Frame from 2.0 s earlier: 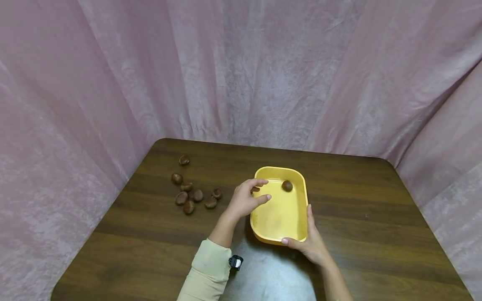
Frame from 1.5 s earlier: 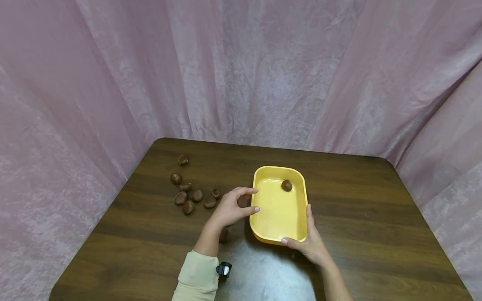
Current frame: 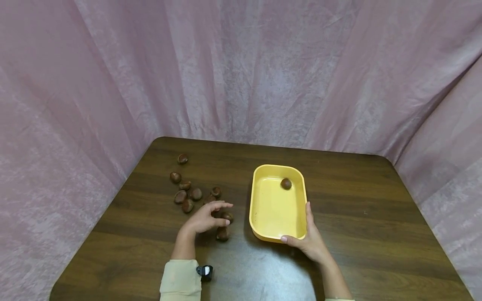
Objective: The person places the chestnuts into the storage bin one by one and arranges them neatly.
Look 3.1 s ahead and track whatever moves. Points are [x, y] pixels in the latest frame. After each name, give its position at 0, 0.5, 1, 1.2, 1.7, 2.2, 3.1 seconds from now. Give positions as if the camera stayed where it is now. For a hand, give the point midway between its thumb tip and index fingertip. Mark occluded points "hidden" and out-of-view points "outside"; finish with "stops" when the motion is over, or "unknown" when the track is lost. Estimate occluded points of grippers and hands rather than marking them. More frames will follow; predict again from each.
brown chestnut: [227, 218] [227, 218] [227, 217] [227, 217] [227, 215] [229, 205] [242, 188]
left hand: [229, 213] [226, 213] [225, 216] [226, 217] [226, 213] [230, 203] [242, 189]

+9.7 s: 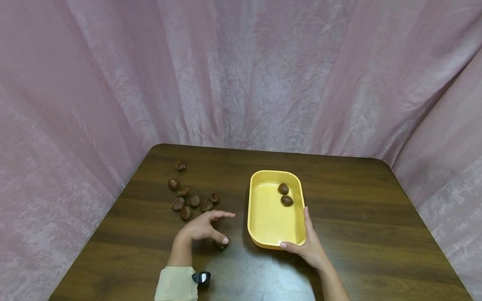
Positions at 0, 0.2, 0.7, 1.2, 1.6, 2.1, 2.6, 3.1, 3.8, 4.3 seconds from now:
brown chestnut: [221, 242] [221, 242] [221, 242] [221, 242] [223, 240] [224, 238] [230, 221] [237, 211] [247, 196] [257, 188]
left hand: [229, 225] [227, 231] [222, 236] [220, 239] [220, 239] [222, 236] [229, 223] [236, 211] [246, 196] [257, 190]

